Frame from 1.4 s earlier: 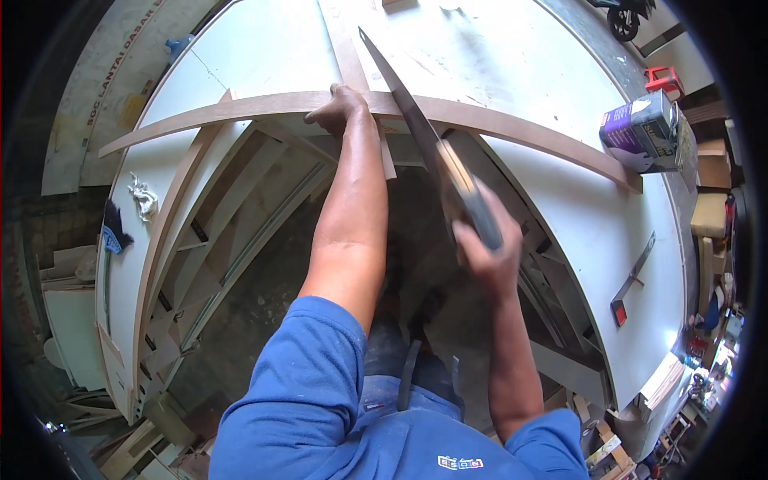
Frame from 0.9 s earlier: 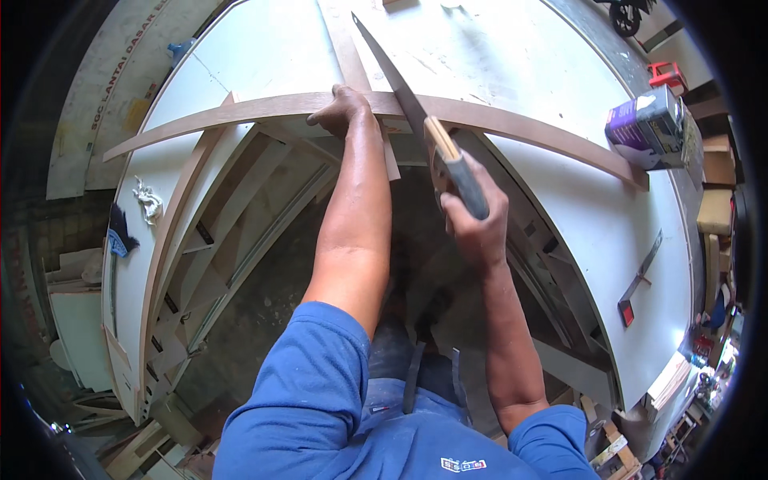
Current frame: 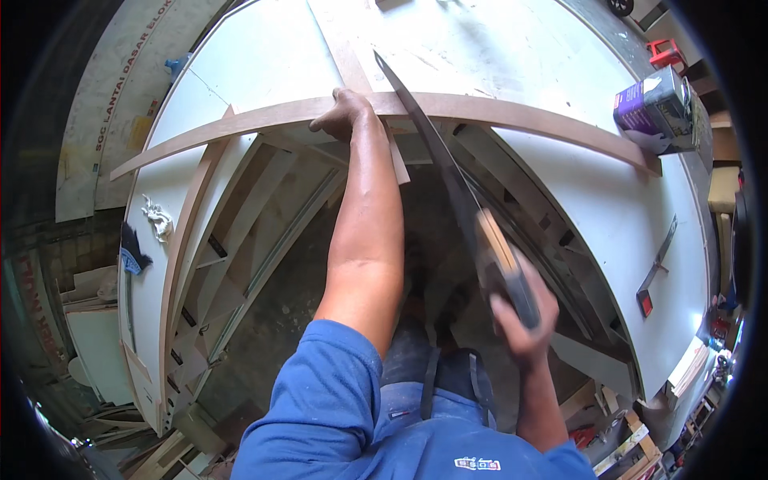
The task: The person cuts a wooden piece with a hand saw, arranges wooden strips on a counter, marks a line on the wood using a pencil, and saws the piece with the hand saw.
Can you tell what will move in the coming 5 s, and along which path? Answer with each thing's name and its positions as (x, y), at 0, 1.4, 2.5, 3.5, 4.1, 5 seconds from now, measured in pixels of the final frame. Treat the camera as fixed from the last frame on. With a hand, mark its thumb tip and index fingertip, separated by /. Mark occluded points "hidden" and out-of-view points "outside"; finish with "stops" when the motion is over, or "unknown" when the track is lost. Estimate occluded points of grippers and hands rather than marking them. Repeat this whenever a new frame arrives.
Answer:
hand saw with orange and grey handle: (467, 204) (460, 187) (457, 178) (444, 118) (451, 153) (448, 133)
left hand: (342, 95)/(328, 117) (344, 95)/(329, 117) (344, 94)/(332, 116) (383, 69)/(382, 79) (379, 70)/(377, 79) (386, 69)/(386, 78)
right hand: (504, 294)/(512, 241) (495, 273)/(503, 221) (498, 267)/(504, 213) (479, 206)/(479, 156) (487, 245)/(493, 194) (487, 220)/(489, 172)

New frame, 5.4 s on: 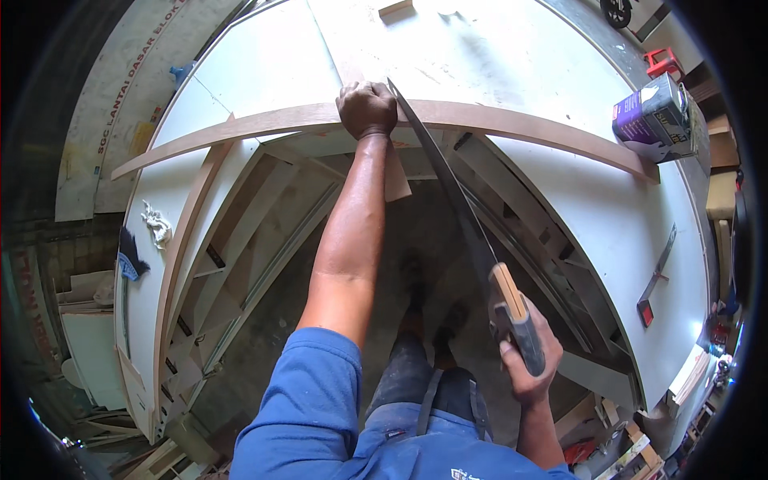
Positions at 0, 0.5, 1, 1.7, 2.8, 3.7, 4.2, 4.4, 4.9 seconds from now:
hand saw with orange and grey handle: (472, 232) (478, 241) (469, 229) (450, 196) (449, 168) (484, 236) (465, 221) (456, 199) (469, 226)
right hand: (507, 337)/(515, 286) (510, 344)/(519, 294) (504, 326)/(510, 279) (493, 281)/(497, 231) (500, 256)/(499, 205) (521, 333)/(526, 278) (505, 311)/(511, 261) (495, 284)/(503, 237) (502, 311)/(508, 261)

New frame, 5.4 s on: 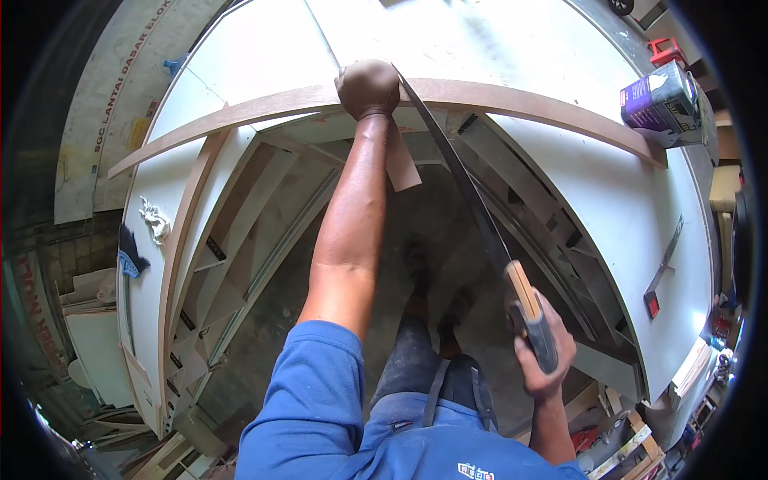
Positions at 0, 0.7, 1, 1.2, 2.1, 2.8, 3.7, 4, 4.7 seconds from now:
hand saw with orange and grey handle: (485, 226) (448, 108) (499, 216) (452, 124) (493, 224) (450, 123) (490, 222) (446, 119) (489, 220)
right hand: (521, 333)/(531, 282) (487, 193)/(488, 145) (537, 319)/(543, 257) (506, 207)/(501, 158) (530, 331)/(536, 278) (492, 208)/(496, 163) (532, 330)/(539, 280) (484, 202)/(486, 155) (524, 318)/(532, 266)

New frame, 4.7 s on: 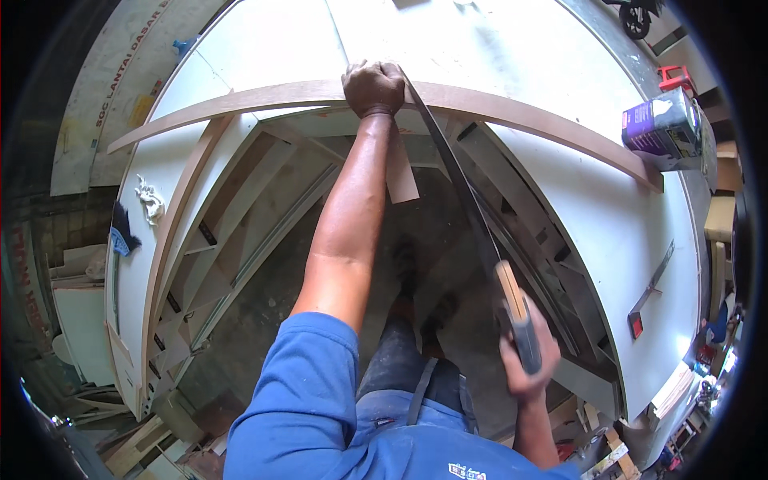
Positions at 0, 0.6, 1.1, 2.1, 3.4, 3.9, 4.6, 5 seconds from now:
hand saw with orange and grey handle: (481, 228) (486, 224) (488, 221) (481, 224) (454, 117) (452, 110) (453, 143) (456, 97)
left hand: (385, 67)/(381, 75) (385, 65)/(382, 74) (387, 64)/(384, 71) (387, 64)/(383, 72) (400, 59)/(395, 67) (400, 62)/(396, 69) (387, 63)/(383, 72) (404, 57)/(401, 64)
right hand: (507, 326)/(520, 277) (524, 336)/(532, 285) (525, 336)/(535, 279) (512, 317)/(520, 267) (484, 207)/(488, 163) (485, 195)/(485, 153) (494, 231)/(496, 183) (488, 178)/(488, 138)

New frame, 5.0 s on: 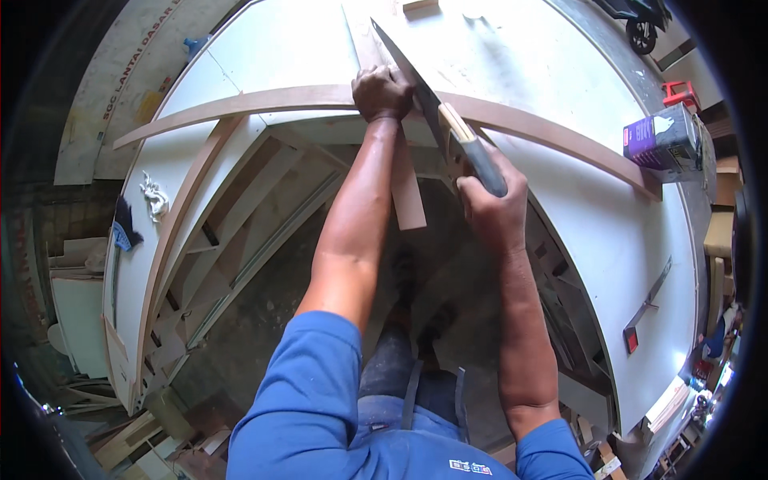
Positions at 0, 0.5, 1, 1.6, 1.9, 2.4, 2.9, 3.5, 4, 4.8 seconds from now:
hand saw with orange and grey handle: (439, 114) (439, 114) (434, 117) (436, 117) (467, 218) (468, 235) (475, 242) (466, 231) (474, 229) (438, 131)
left hand: (390, 71)/(387, 78) (390, 71)/(387, 80) (387, 70)/(384, 78) (389, 74)/(386, 82) (372, 73)/(367, 82) (374, 73)/(369, 82) (378, 72)/(372, 80) stops
right hand: (469, 193)/(470, 154) (469, 192)/(470, 152) (475, 211)/(476, 170) (470, 202)/(470, 163) (492, 306)/(500, 258) (495, 330)/(504, 283) (501, 339)/(508, 295) (496, 320)/(503, 275) (501, 326)/(507, 279) (477, 213)/(475, 171)

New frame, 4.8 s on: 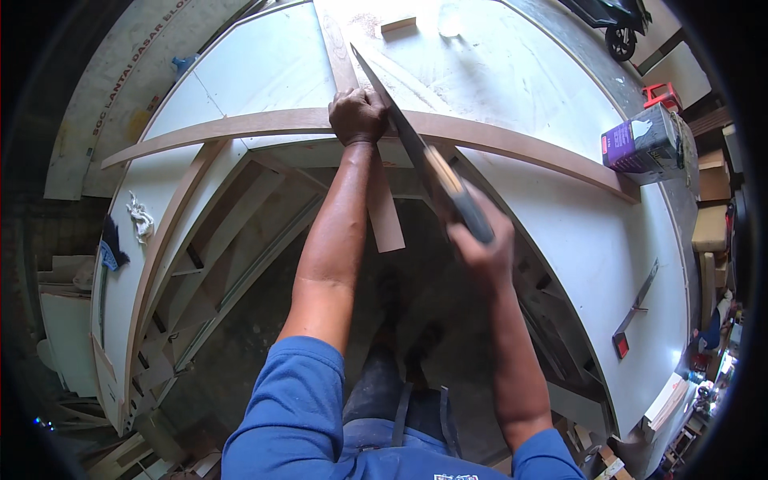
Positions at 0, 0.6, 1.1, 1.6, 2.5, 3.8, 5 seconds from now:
hand saw with orange and grey handle: (424, 151) (419, 145) (428, 192) (451, 238) (449, 233) (431, 155) (434, 193)
right hand: (463, 232)/(461, 190) (455, 221)/(454, 179) (470, 271)/(470, 225) (485, 332)/(491, 282) (493, 319)/(494, 268) (465, 241)/(466, 198) (471, 274)/(475, 235)

